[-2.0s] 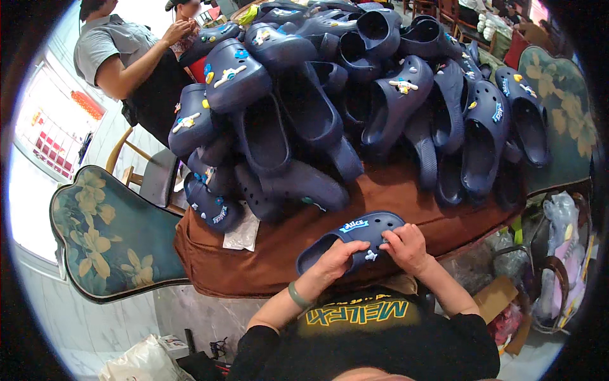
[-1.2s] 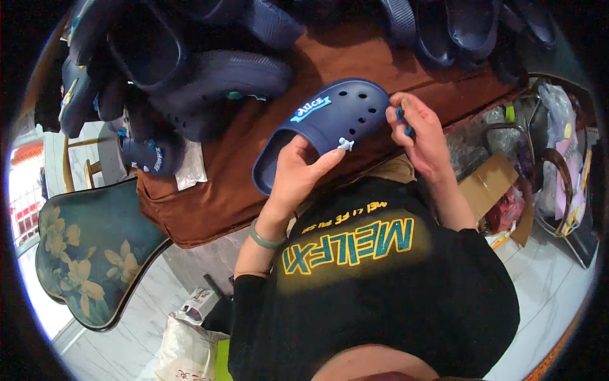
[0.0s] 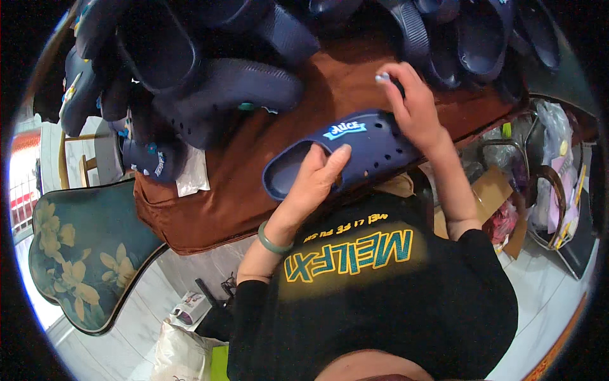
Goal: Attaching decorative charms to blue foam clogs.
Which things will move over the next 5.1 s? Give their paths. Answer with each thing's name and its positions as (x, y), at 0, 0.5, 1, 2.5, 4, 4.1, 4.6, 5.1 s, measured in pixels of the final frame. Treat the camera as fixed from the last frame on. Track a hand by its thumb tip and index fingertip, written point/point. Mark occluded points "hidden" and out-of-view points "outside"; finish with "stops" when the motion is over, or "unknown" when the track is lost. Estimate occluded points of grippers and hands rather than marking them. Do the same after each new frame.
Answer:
navy foam clog: (344, 154) (344, 164) (343, 165) (340, 147) (316, 171) (317, 171) (312, 166) (318, 146)
blue Alice banner charm: (344, 129) (343, 133) (336, 104) (342, 62) (320, 139) (318, 141) (319, 146) (310, 123)
pale blue mouse charm: (383, 78) (359, 95) stops
left hand: (346, 146)/(346, 135) (347, 161)/(348, 144) (348, 157)/(349, 144) (361, 151)/(371, 133) (343, 175)/(345, 152) (343, 176)/(346, 153) (342, 179)/(345, 156) (330, 155)/(334, 133)
right hand: (381, 87)/(383, 79) (352, 143)/(339, 123) (342, 105)/(343, 108) (409, 90)/(406, 81) (338, 139)/(332, 129) (338, 141)/(330, 132) (353, 158)/(339, 144) (360, 75)/(353, 64)

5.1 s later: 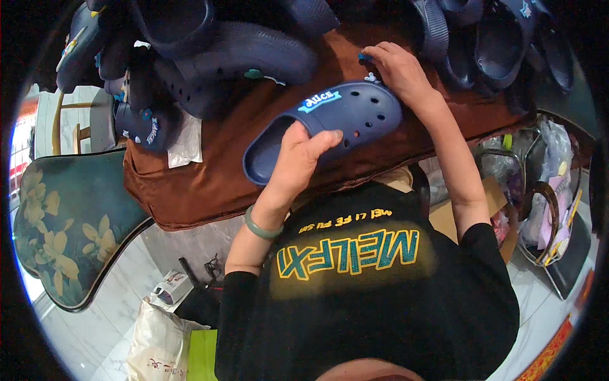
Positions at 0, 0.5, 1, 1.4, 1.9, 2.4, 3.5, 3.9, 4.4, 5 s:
navy foam clog: (324, 126) (322, 124) (322, 124) (305, 136) (311, 131) (312, 130) (312, 131) (305, 124) (309, 131) (320, 140)
blue Alice banner charm: (320, 99) (318, 98) (317, 96) (292, 114) (303, 107) (305, 105) (306, 107) (303, 103) (307, 107) (316, 117)
blue flower charm: (364, 57) (358, 127) (353, 129) (330, 147) (344, 138) (345, 137) (345, 138) (343, 133) (347, 138) (349, 156)
swirl lollipop charm: (383, 85) (383, 85) (383, 85) (383, 85) (392, 93) (366, 120) (369, 119) (365, 115) (368, 121) (374, 144)
left hand: (336, 136)/(341, 115) (337, 131)/(344, 131) (349, 141)/(351, 132) (322, 158)/(320, 145) (336, 144)/(336, 136) (340, 144)/(341, 135) (339, 144)/(340, 134) (342, 139)/(340, 123) (341, 144)/(340, 128) (339, 161)/(339, 151)
right hand: (372, 62)/(367, 50) (371, 135)/(365, 123) (370, 156)/(359, 128) (395, 97)/(396, 88) (390, 102)/(393, 88) (376, 138)/(372, 122) (382, 127)/(376, 118) (368, 121)/(357, 82) (367, 124)/(353, 90) (375, 90)/(370, 79)

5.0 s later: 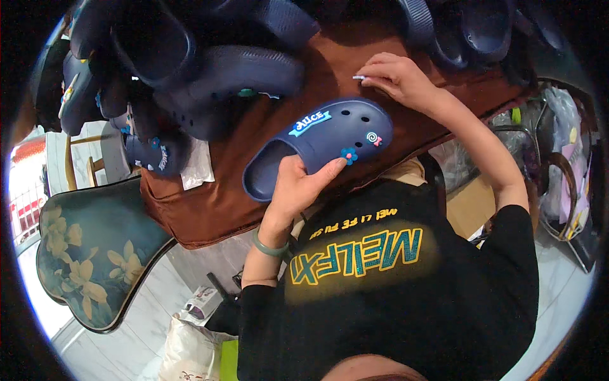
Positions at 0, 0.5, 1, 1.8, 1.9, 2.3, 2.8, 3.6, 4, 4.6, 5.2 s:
navy foam clog: (320, 143) (311, 144) (311, 144) (374, 60) (381, 58) outside outside hidden hidden hidden hidden
blue Alice banner charm: (310, 122) (312, 121) (318, 119) (328, 58) (339, 56) outside hidden hidden hidden hidden hidden
pale blue mouse charm: (360, 77) (352, 94) (344, 113) (358, 25) (363, 22) outside hidden hidden hidden hidden hidden
blue flower charm: (349, 155) (352, 154) (356, 152) (382, 74) (395, 70) outside hidden hidden hidden hidden hidden
swirl lollipop charm: (374, 139) hidden hidden (397, 40) (406, 34) outside hidden hidden hidden hidden hidden
left hand: (341, 162)/(341, 151) (348, 158)/(346, 148) (350, 160)/(346, 157) (360, 113)/(363, 95) (379, 116)/(378, 96) (357, 175)/(363, 159) (297, 262)/(307, 249) (296, 254)/(309, 252) (309, 250)/(320, 239) (303, 237)/(306, 230) unknown
right hand: (368, 84)/(361, 74) (365, 122)/(359, 110) (380, 141)/(370, 122) (390, 109)/(393, 70) (379, 130)/(394, 76) (441, 56)/(456, 19) unknown

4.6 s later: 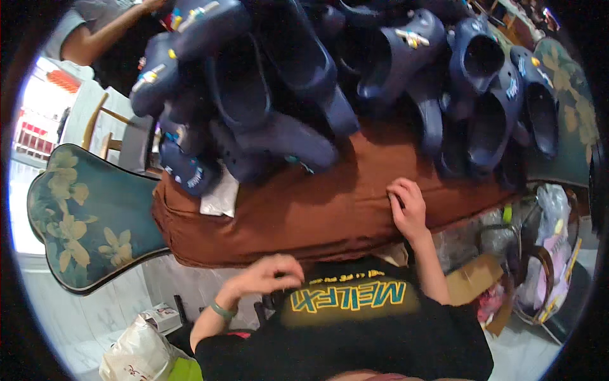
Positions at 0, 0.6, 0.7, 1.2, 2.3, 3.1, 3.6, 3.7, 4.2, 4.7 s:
navy foam clog: hidden hidden hidden (327, 13) (384, 122) (325, 201) (326, 205) (325, 208) (324, 198) (334, 206)
white long-eared puppy charm: hidden hidden hidden outside (416, 122) (360, 208) (366, 205) (367, 207) (360, 203) (366, 208)
blue flower charm: hidden hidden hidden (332, 23) (357, 80) (362, 171) (366, 169) (365, 171) (359, 165) (362, 172)
blue flower charm: hidden hidden hidden outside (344, 152) (324, 181) (330, 179) (329, 182) (319, 177) (325, 183)
small pale heart charm: hidden hidden hidden hidden (381, 54) (381, 176) hidden hidden hidden hidden
left hand: (295, 285)/(299, 280) outside outside (272, 77)/(296, 40) (361, 191)/(335, 138) (322, 206)/(322, 210) (351, 198)/(360, 191) (351, 201)/(359, 194) (340, 207)/(349, 189) (345, 216)/(353, 185)
right hand: (393, 194)/(393, 189) (392, 190)/(391, 185) (392, 192)/(391, 187) (400, 191)/(399, 179) (392, 226)/(392, 193) (381, 187)/(376, 165) (380, 175)/(376, 162) (379, 175)/(377, 163) (384, 170)/(384, 159) (363, 178)/(360, 159)

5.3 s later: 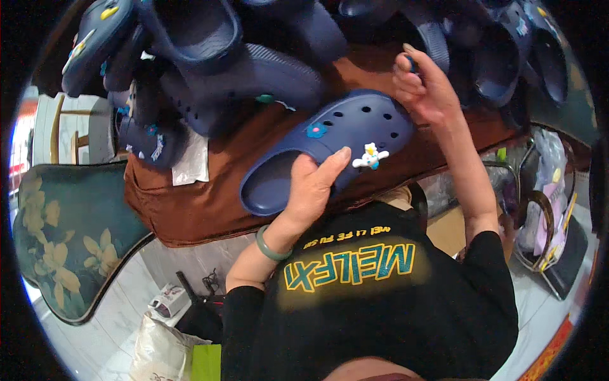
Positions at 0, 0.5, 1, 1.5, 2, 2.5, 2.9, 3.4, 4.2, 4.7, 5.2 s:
navy foam clog: (328, 148) (324, 149) (325, 149) (328, 144) (335, 143) (338, 153) (330, 155) (337, 153) (328, 170) (328, 175) (321, 177)
white long-eared puppy charm: (370, 157) (368, 156) (364, 156) (365, 149) (367, 130) (426, 116) (361, 154) (358, 148) (364, 186) (361, 190) (362, 191)
blue flower charm: (411, 63) hidden hidden hidden (373, 91) (373, 91) (373, 91) (373, 91) (367, 84) (343, 124) (332, 144)
blue flower charm: (316, 130) (346, 105) (375, 83) stops
left hand: (346, 155)/(349, 135) (340, 154)/(344, 135) (332, 144)/(339, 141) (335, 144)/(345, 132) (333, 147)/(344, 128) (327, 147)/(344, 146) (321, 147)/(339, 137) (361, 162)/(363, 142) (352, 192)/(355, 173) (341, 179)/(350, 153) (342, 181)/(350, 159)
right hand: (407, 52)/(400, 65) (313, 138)/(307, 124) (367, 61)/(364, 71) (376, 113)/(372, 89) (367, 138)/(363, 120) (420, 119)/(419, 103) (370, 162)/(364, 137) (352, 185)/(361, 145) (371, 96)/(365, 82) (350, 126)/(342, 114) (344, 145)/(341, 136)

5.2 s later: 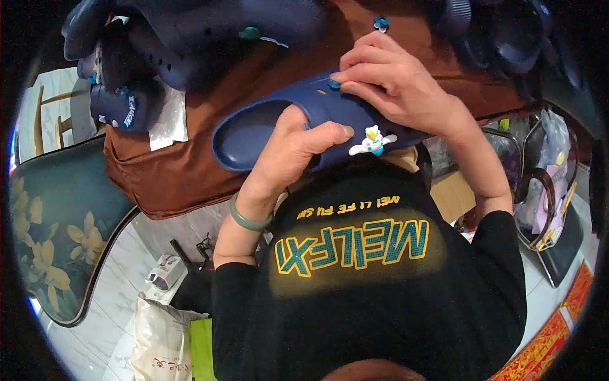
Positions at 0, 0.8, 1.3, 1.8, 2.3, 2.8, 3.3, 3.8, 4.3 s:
navy foam clog: (322, 124) (357, 112) (358, 116) (355, 118) (346, 118) (353, 93) (352, 95) (338, 70) (398, 122)
white long-eared puppy charm: (373, 142) (401, 140) (401, 142) (398, 141) (392, 145) (392, 107) (386, 108) (391, 91) (502, 164)
blue flower charm: (335, 84) (347, 80) (348, 81) (351, 81) (346, 83) (333, 55) (332, 57) (332, 37) outside
blue flower charm: (382, 22) (380, 21) (391, 31) (379, 85) (383, 87) (359, 51) (357, 55) (356, 53) (354, 58)
small pale heart charm: (382, 28) (382, 28) (382, 28) (382, 28) (382, 28) (404, 40) (387, 87) (386, 82) (384, 87)
left hand: (349, 128)/(358, 103) (346, 128)/(357, 99) (345, 127)/(354, 95) (347, 128)/(357, 100) (344, 129)/(355, 102) (322, 98)/(330, 76) (321, 105)/(334, 84) (328, 94)/(333, 72) (162, 374)/outside
right hand: (350, 86)/(346, 76) (384, 23)/(376, 12) (401, 36)/(395, 27) (383, 89)/(369, 65) (384, 68)/(379, 60) (405, 43)/(400, 35) (392, 83)/(396, 66) (391, 82)/(392, 79) (413, 71)/(405, 57)

